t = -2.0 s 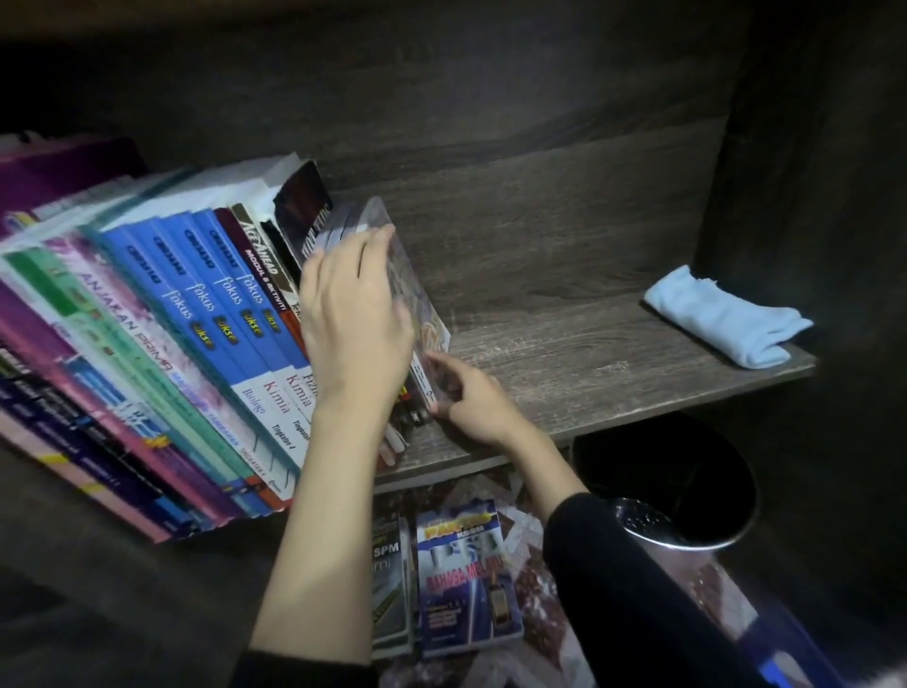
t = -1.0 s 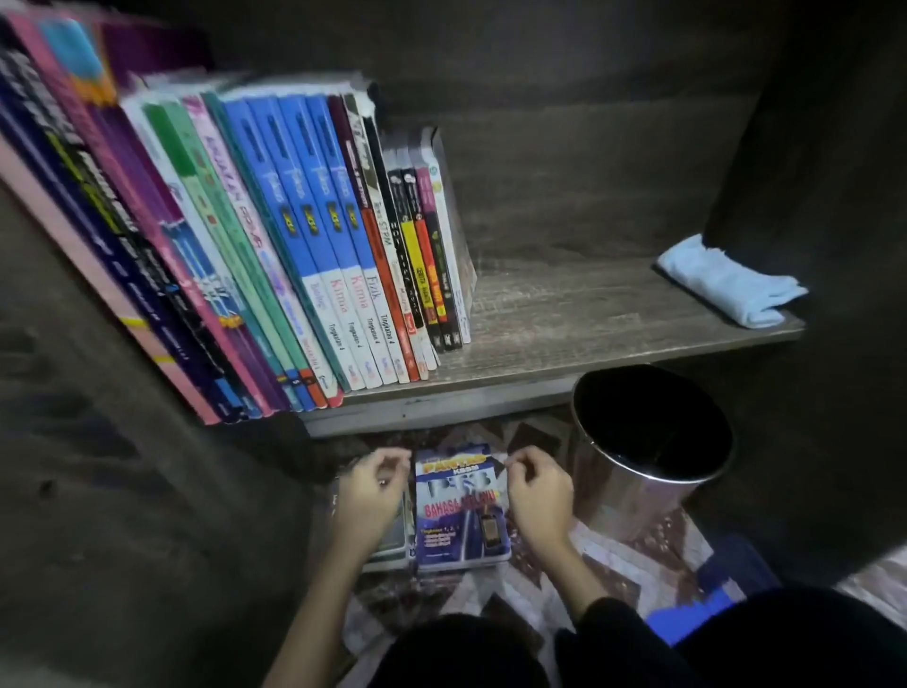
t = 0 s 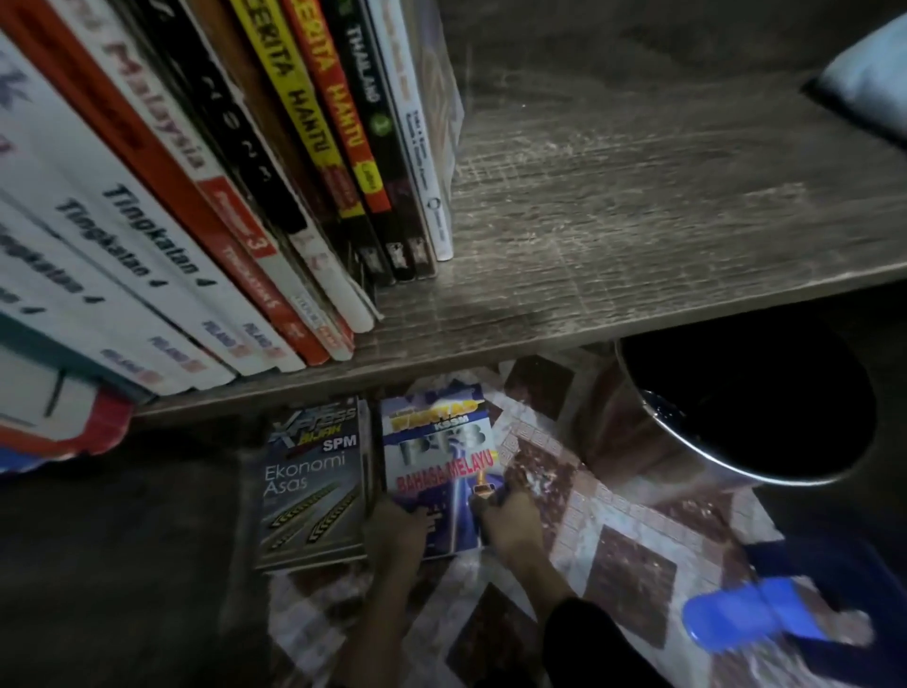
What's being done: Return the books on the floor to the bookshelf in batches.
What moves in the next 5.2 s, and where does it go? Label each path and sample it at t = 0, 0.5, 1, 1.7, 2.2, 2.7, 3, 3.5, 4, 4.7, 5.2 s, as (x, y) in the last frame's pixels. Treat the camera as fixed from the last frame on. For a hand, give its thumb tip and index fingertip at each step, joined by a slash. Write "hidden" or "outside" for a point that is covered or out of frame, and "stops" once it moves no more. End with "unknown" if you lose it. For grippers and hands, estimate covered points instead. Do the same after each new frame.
purple Bahasa Melayu book: (442, 471) (462, 477) (463, 472) (466, 471) (601, 541) outside (861, 299) (734, 266) (745, 214) outside hidden
pink and white SPM book: hidden hidden hidden hidden (611, 611) outside (795, 491) (697, 434) (667, 369) (861, 90) (760, 173)
left hand: (423, 510)/(409, 508) (443, 516)/(419, 514) (450, 498)/(407, 505) (438, 452)/(448, 485) (550, 529)/(563, 631) outside (790, 226)/(760, 331) (672, 216)/(648, 281) (649, 154)/(695, 187) (694, 174)/(733, 174) (662, 186)/(655, 195)
right hand: (473, 499)/(483, 502) (503, 494)/(512, 497) (499, 490)/(511, 494) (481, 460)/(501, 461) (683, 515)/(694, 461) unknown

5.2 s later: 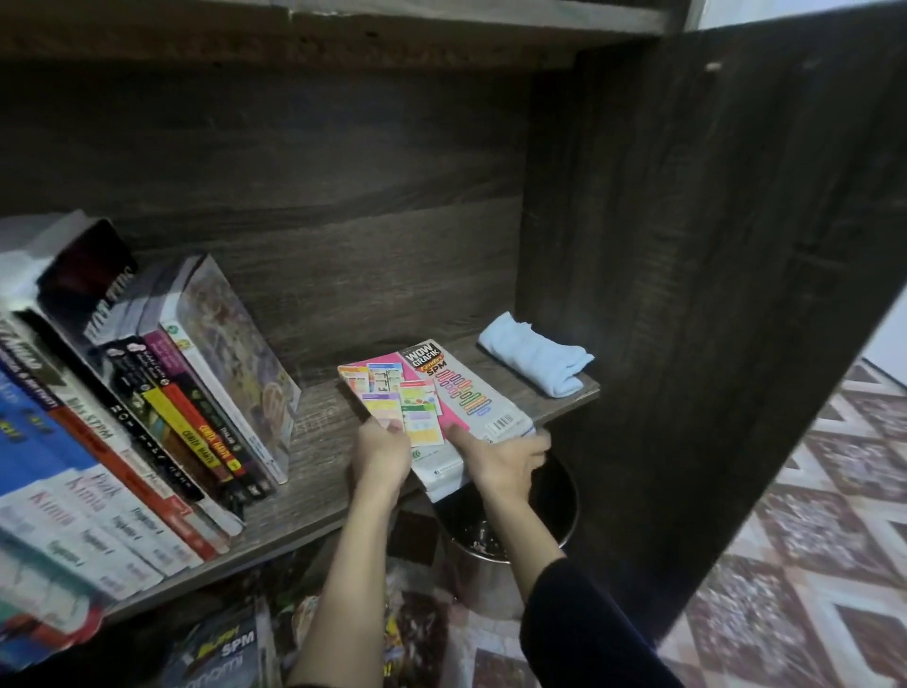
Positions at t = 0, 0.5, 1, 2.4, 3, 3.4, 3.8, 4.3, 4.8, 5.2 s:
pink and white SPM book: (432, 407) (425, 403) (431, 406) (281, 330) (222, 354) (232, 370) (242, 364) (242, 363) (240, 350) (240, 350)
left hand: (392, 420)/(399, 419) (396, 418)/(392, 427) (395, 419)/(388, 429) (215, 271)/(208, 220) (265, 382)/(220, 277) (232, 390)/(196, 277) (231, 377)/(185, 275) (230, 383)/(180, 272) (330, 358)/(333, 347) (392, 425)/(368, 437)
right hand: (447, 421)/(531, 431) (441, 427)/(504, 384) (443, 427)/(499, 392) (333, 422)/(329, 356) (276, 468)/(258, 401) (284, 504)/(271, 419) (281, 487)/(280, 420) (291, 476)/(275, 410) (444, 387)/(459, 375) (464, 405)/(497, 401)

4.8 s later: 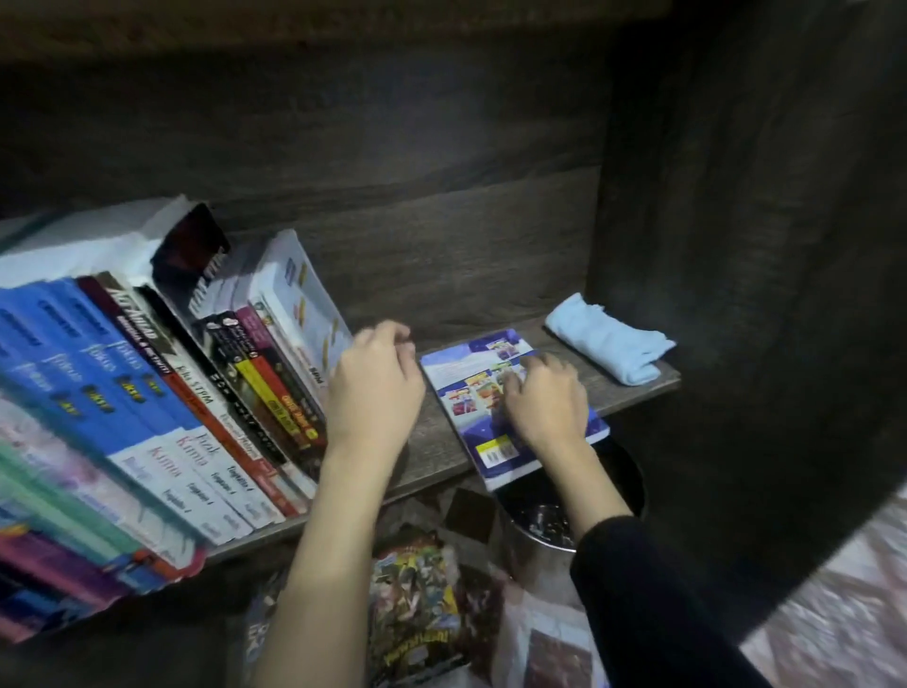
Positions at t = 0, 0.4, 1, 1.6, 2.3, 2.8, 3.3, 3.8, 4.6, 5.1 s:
purple Bahasa Melayu book: (499, 401) (501, 403) (504, 400) (428, 317) (339, 359) (339, 358) (344, 347) (327, 335) (309, 327) (308, 334)
pink and white SPM book: (308, 309) (308, 309) (308, 309) (308, 309) (308, 309) (308, 309) (308, 309) (308, 368) (287, 340) (281, 338)
white-spined illustrated comic book: (283, 348) (283, 348) (283, 348) (283, 348) (283, 348) (283, 348) (283, 348) (283, 348) (283, 348) (270, 333)
left hand: (401, 337)/(403, 326) (457, 405)/(433, 416) (446, 390)/(449, 401) (403, 247)/(352, 183) (357, 353)/(324, 263) (313, 363)/(289, 261) (299, 328)/(282, 262) (223, 314)/(238, 235) (255, 347)/(245, 284) (281, 342)/(269, 332)
right hand: (510, 370)/(525, 358) (530, 389)/(565, 387) (526, 400)/(540, 380) (438, 360)/(452, 321) (338, 421)/(352, 363) (375, 460)/(364, 400) (375, 442)/(366, 391) (345, 416)/(360, 373) (331, 382)/(346, 332) (329, 387)/(342, 336)

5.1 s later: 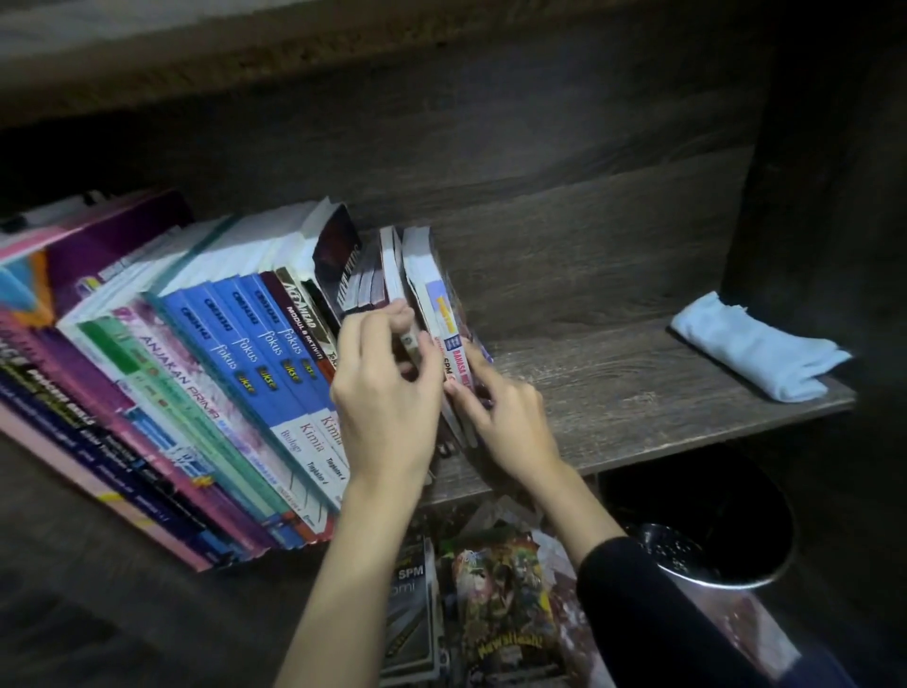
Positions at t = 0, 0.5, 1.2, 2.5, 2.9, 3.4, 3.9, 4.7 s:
purple Bahasa Melayu book: (448, 329) (439, 332) (426, 339) stops
pink and white SPM book: (432, 333) (427, 355) (419, 339) stops
white-spined illustrated comic book: (405, 326) (418, 384) (418, 430) (553, 308) (526, 299) (453, 325) (460, 347) (457, 326)
left hand: (412, 335)/(403, 325) (432, 360)/(389, 295) (401, 362)/(379, 275) (530, 280)/(503, 198) (528, 280)/(511, 189) (460, 326)/(420, 248) (482, 350)/(428, 241) (424, 357)/(408, 264)
right hand: (447, 380)/(459, 331) (448, 389)/(459, 334) (460, 420)/(465, 355) (530, 451)/(556, 330) (529, 417)/(532, 317) (476, 433)/(458, 348) (483, 468)/(475, 372) (469, 446)/(465, 360)

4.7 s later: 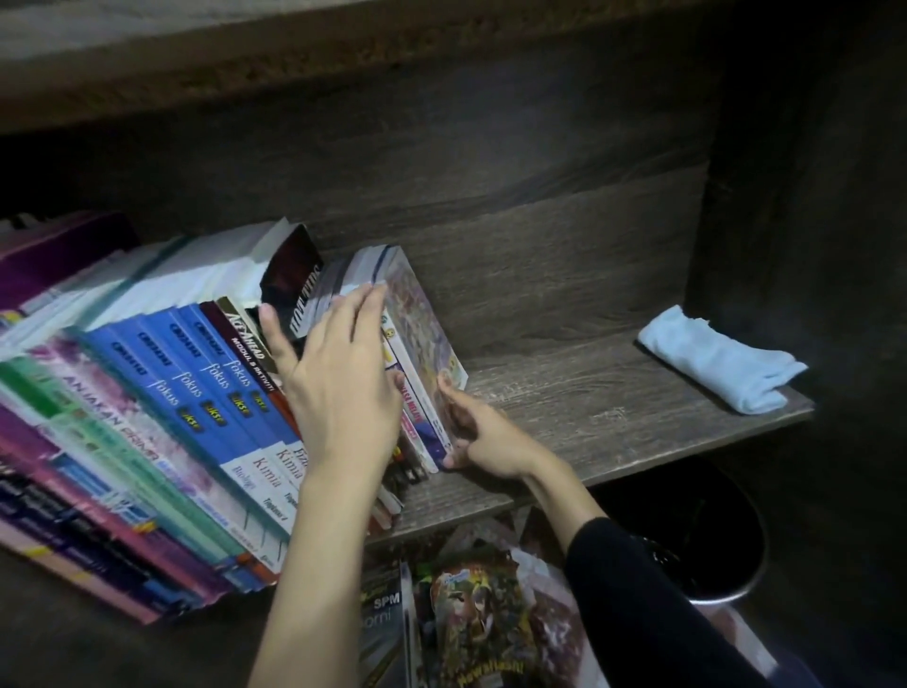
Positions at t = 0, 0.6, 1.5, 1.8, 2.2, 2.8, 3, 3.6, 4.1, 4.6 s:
purple Bahasa Melayu book: (405, 390) (405, 390) (405, 390) (405, 390) (405, 390) (405, 390) (405, 390) (405, 390) (405, 390) (358, 320)
pink and white SPM book: (411, 433) (411, 433) (369, 327) (370, 329) (368, 323) (394, 432) (396, 416) (394, 427) (260, 441) (302, 410)
white-spined illustrated comic book: (421, 348) (415, 344) (367, 345) (367, 345) (367, 345) (367, 345) (367, 345) (367, 345) (367, 345) (363, 312)
bunch of small dark paperbacks with yellow and red spines: (401, 461) (401, 461) (401, 461) (401, 461) (401, 461) (401, 461) (401, 461) (401, 461) (364, 430) (375, 420)
left hand: (387, 381)/(366, 286) (382, 379)/(348, 299) (337, 344)/(333, 298) (347, 339)/(348, 309) (386, 353)/(346, 347) (338, 364)/(314, 326) (374, 377)/(324, 341) (370, 418)/(313, 327) (164, 478)/(66, 304) (221, 431)/(79, 198)
right hand: (439, 469)/(434, 379) (446, 464)/(432, 376) (376, 364)/(397, 315) (383, 363)/(399, 315) (394, 364)/(400, 316) (395, 374)/(406, 319) (393, 374)/(405, 320) (395, 371)/(406, 321) (328, 372)/(304, 301) (346, 368)/(340, 300)

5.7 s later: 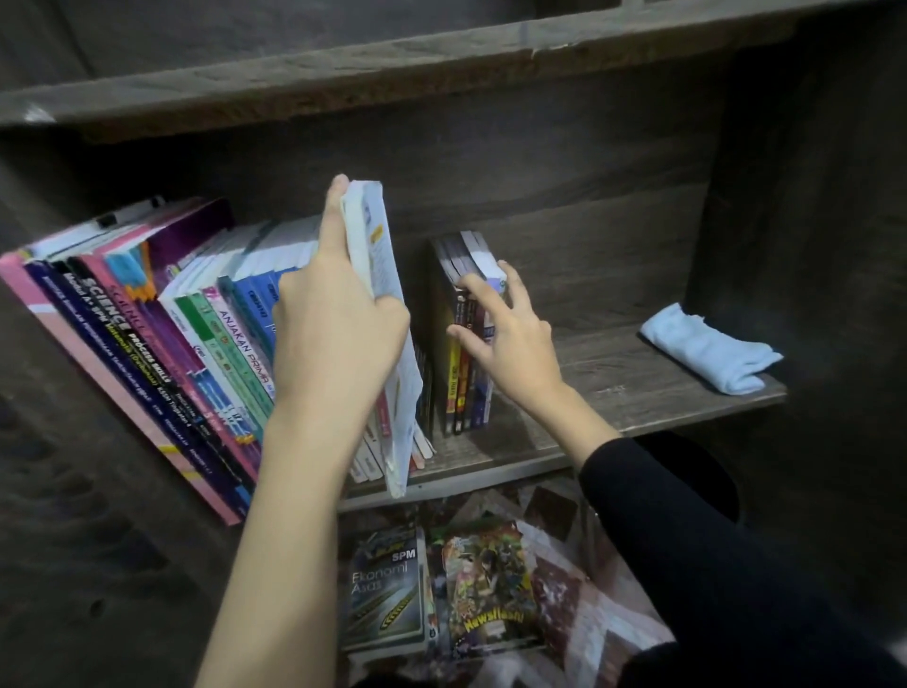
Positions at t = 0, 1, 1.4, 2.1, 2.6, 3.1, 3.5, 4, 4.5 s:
purple Bahasa Melayu book: (489, 305) (443, 296) (443, 341) (443, 341) (443, 341) (443, 341) (443, 341) (433, 313) (434, 322)
pink and white SPM book: (388, 326) (409, 367) (403, 370) (406, 370) (409, 374) (412, 380) (376, 274) stops
white-spined illustrated comic book: (499, 291) (449, 282) (451, 319) stops
bunch of small dark paperbacks with yellow and red spines: (461, 352) (433, 342) (419, 353) stops
left hand: (376, 294)/(332, 162) (430, 363)/(381, 317) (411, 363)/(364, 324) (402, 344)/(379, 304) (391, 337)/(382, 294) (390, 339)/(384, 290) (373, 311)/(389, 287) (419, 312)/(411, 285) (434, 318)/(423, 297)
right hand: (452, 323)/(459, 277) (410, 328)/(405, 278) (448, 396)/(465, 336) (438, 446)/(428, 409) (437, 417)/(441, 418) (427, 427)/(449, 434) (462, 326)/(471, 301) (438, 328)/(443, 299) (463, 353)/(456, 330)

